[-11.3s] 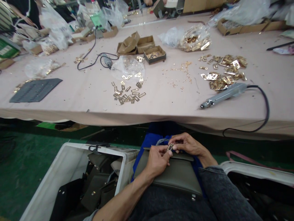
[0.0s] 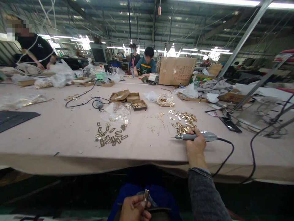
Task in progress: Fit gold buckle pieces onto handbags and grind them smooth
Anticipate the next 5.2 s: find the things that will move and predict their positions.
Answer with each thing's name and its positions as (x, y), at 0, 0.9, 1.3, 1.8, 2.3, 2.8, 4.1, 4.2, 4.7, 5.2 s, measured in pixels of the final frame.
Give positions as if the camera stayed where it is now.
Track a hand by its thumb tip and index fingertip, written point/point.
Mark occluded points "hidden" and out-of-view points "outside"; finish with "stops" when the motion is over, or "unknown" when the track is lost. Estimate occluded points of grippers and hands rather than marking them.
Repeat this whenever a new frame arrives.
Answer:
olive green handbag: (157, 215) outside outside outside stops
grey corded electric screwdriver: (198, 137) (168, 184) (168, 185) (165, 184) (160, 186) (163, 187) (170, 186) (170, 186) (167, 187) (168, 189)
left hand: (150, 197)/(149, 203) (146, 204)/(150, 200) (145, 206)/(149, 201) (147, 206)/(150, 203) (148, 206)/(151, 203) (149, 203)/(150, 201) (147, 206)/(149, 200) (147, 211)/(150, 200) stops
right hand: (194, 126)/(199, 132) (161, 176)/(164, 176) (161, 176)/(164, 177) (155, 179)/(159, 178) (147, 182)/(151, 182) (153, 182)/(157, 182) (160, 179)/(165, 177) (160, 179)/(165, 177) (157, 181)/(162, 180) (159, 181)/(163, 179)

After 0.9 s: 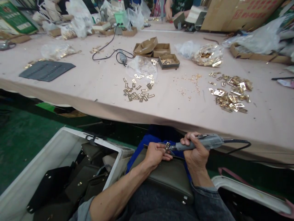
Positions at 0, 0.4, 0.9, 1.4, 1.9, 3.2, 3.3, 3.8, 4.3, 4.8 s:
grey corded electric screwdriver: (198, 144) (199, 144) (196, 143) (192, 143) (196, 145) (202, 146) (202, 146) (199, 146) stops
right hand: (192, 136)/(194, 137) (191, 136)/(194, 137) (186, 136)/(190, 136) (177, 137)/(181, 137) (184, 138)/(188, 139) (191, 138)/(197, 137) (192, 138)/(196, 138) (188, 138)/(193, 139) (190, 139)/(194, 139) (191, 138)/(195, 139)

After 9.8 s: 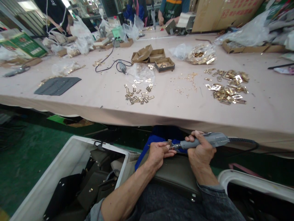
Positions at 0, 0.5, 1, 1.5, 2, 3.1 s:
gold buckle piece: (170, 144) (170, 143) (169, 144) (169, 144) (168, 147) (167, 150)
grey corded electric screwdriver: (203, 142) (203, 141) (201, 142) (194, 140) (174, 133) (173, 132)
right hand: (196, 132)/(199, 135) (195, 132)/(198, 135) (193, 132)/(196, 136) (181, 132)/(183, 134) (163, 133)/(165, 131) (159, 136)/(163, 137)

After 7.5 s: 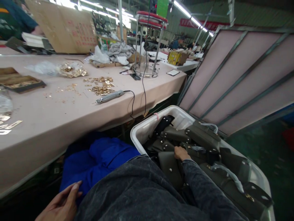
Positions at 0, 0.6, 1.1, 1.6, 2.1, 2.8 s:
olive green handbag: (171, 167) (149, 127) (109, 220) (98, 188) (91, 174) (80, 157)
right hand: (173, 153)/(175, 152) (157, 121)/(151, 119) (73, 201)/(59, 202) (98, 154)/(89, 139) (93, 140)/(83, 141) (90, 138)/(81, 141)

